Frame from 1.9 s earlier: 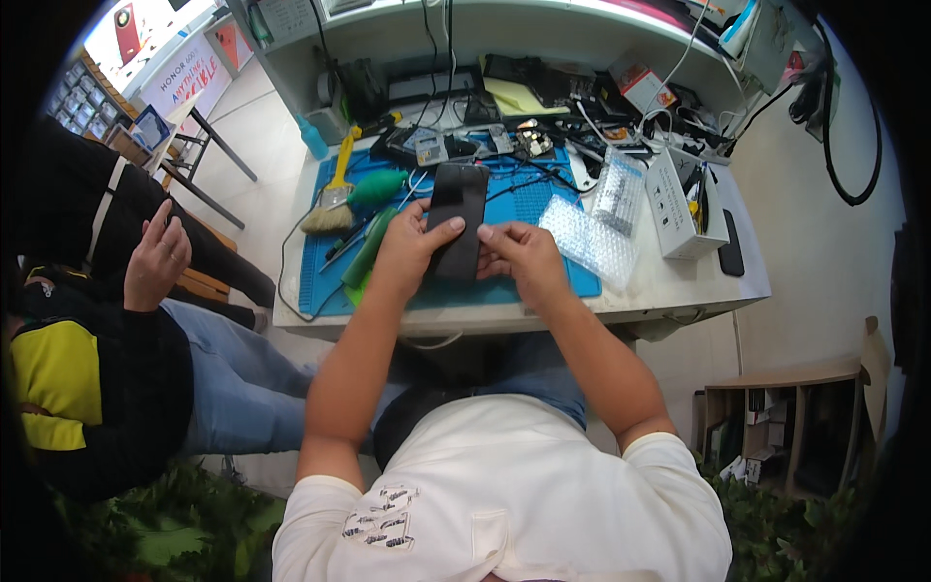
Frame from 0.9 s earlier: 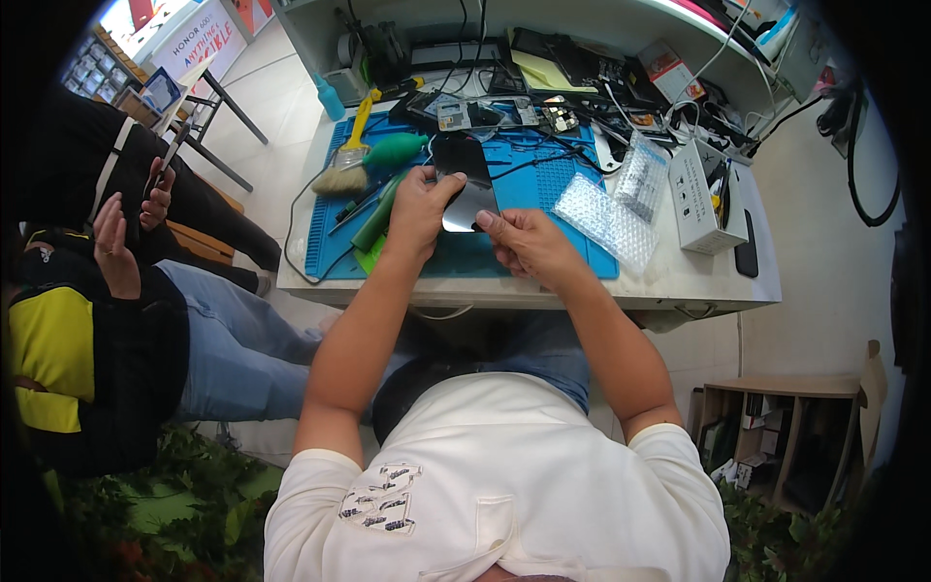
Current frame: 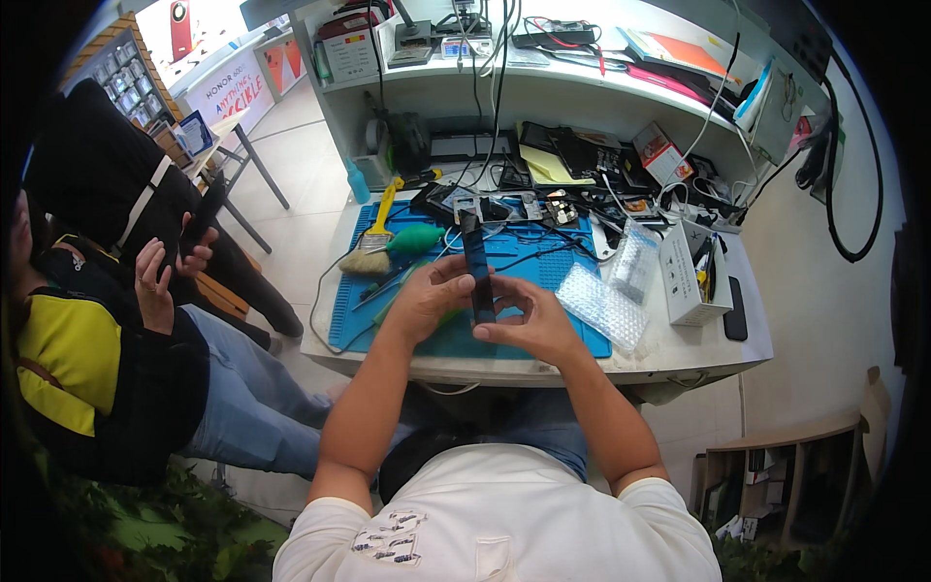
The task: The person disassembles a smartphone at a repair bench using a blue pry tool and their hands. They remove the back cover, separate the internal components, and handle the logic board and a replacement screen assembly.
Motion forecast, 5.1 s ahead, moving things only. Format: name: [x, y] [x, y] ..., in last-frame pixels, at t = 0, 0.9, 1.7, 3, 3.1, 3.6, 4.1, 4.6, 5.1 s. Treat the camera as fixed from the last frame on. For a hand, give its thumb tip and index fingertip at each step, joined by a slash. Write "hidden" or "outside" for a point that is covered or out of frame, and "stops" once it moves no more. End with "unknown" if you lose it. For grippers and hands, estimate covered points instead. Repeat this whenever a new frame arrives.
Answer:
opened smartphone with orange flex cable: [477, 266] [481, 268] [486, 273] [488, 265] [487, 266] [486, 267] [504, 280] [501, 288] [497, 293]
left hand: [471, 279]/[482, 264] [491, 283]/[474, 254] [482, 283]/[481, 274] [486, 289]/[482, 275] [483, 288]/[480, 273] [482, 283]/[481, 270] [492, 297]/[486, 281] [478, 274]/[474, 226] [477, 278]/[468, 234]
right hand: [478, 335]/[484, 283] [487, 331]/[491, 287] [518, 294]/[502, 291] [510, 317]/[506, 309] [510, 319]/[504, 309] [517, 317]/[506, 309] [514, 295]/[504, 282] [501, 307]/[498, 294] [497, 313]/[499, 298]

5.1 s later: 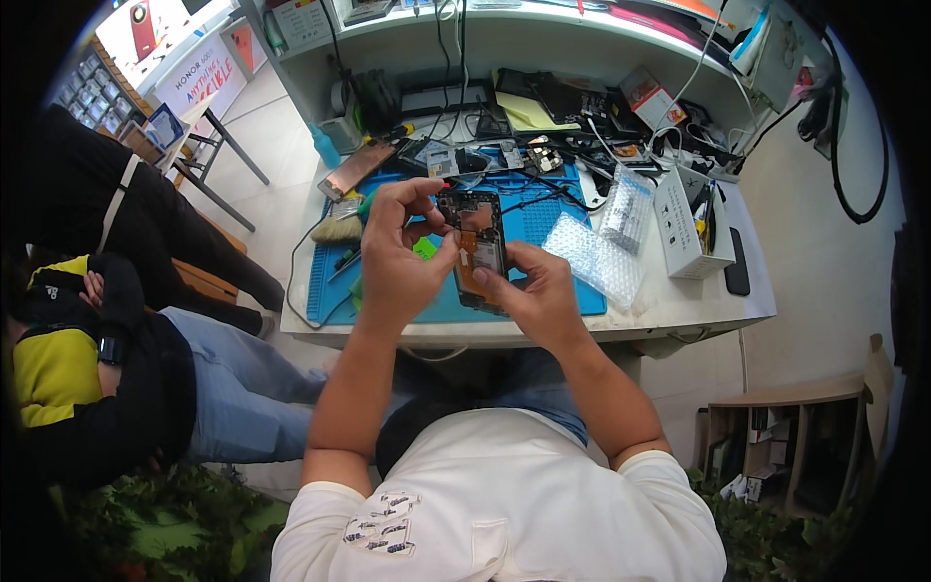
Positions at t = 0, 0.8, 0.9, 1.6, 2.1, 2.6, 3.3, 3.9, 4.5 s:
left hand: [452, 235]/[438, 188] [449, 237]/[455, 220] [450, 237]/[455, 222] [453, 235]/[460, 221] [451, 242]/[459, 230] [453, 257]/[453, 220] [463, 258]/[459, 222] stops
right hand: [478, 273]/[479, 256] [478, 278]/[476, 266] [479, 279]/[477, 267] [481, 280]/[478, 266] [481, 283]/[474, 268] [510, 284]/[488, 281] [501, 300]/[491, 292] stops

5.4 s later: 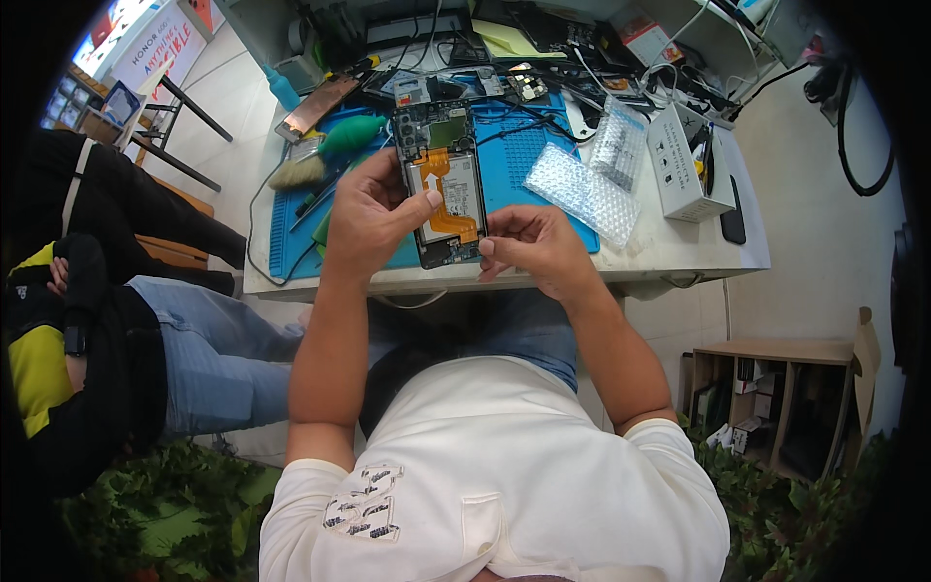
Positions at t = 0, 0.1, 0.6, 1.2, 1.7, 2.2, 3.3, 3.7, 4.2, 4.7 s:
opened smartphone with orange flex cable: [442, 183] [441, 180] [449, 182] [447, 181] [446, 184] [454, 173] [456, 184] [456, 177] [467, 180] [470, 203]
left hand: [439, 195]/[435, 155] [440, 194]/[435, 154] [449, 194]/[444, 156] [447, 192]/[440, 155] [445, 195]/[438, 158] [456, 191]/[447, 164] [436, 174]/[440, 159] [462, 206]/[463, 149] [490, 208]/[458, 157] [451, 217]/[473, 164]
right hand: [482, 245]/[473, 233] [483, 243]/[474, 232] [490, 241]/[478, 232] [489, 241]/[478, 232] [488, 241]/[482, 236] [458, 243]/[486, 180] [465, 245]/[481, 175] [459, 239]/[467, 175] [478, 225]/[474, 179] [506, 207]/[490, 176]

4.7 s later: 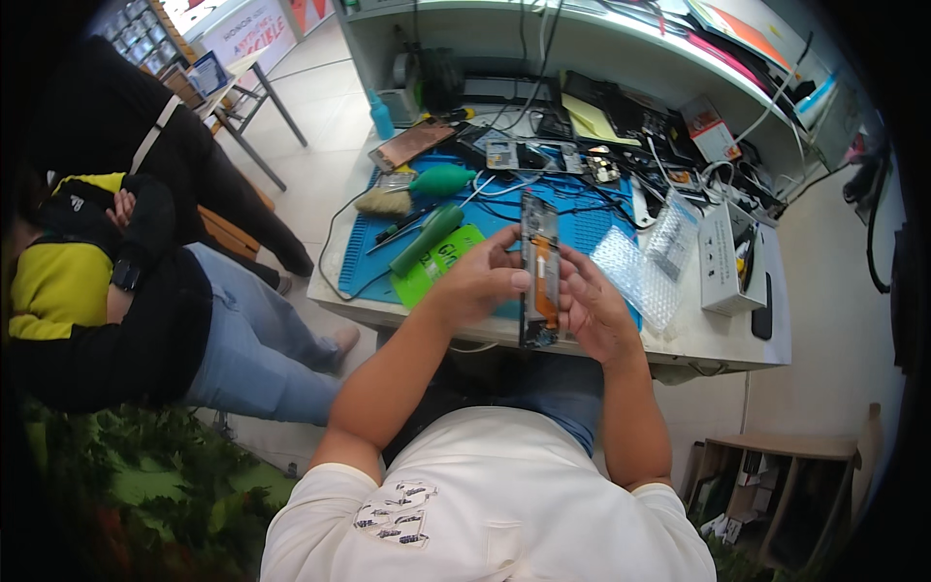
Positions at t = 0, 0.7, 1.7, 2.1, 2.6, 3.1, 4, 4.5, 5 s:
opened smartphone with orange flex cable: [540, 269] [548, 281] [559, 284] stops
thin blue pry tool: [394, 237] [395, 233] [499, 263] stops
left hand: [526, 280]/[547, 235] [398, 238]/[396, 226] [503, 269]/[504, 262] [510, 264]/[521, 245] stops

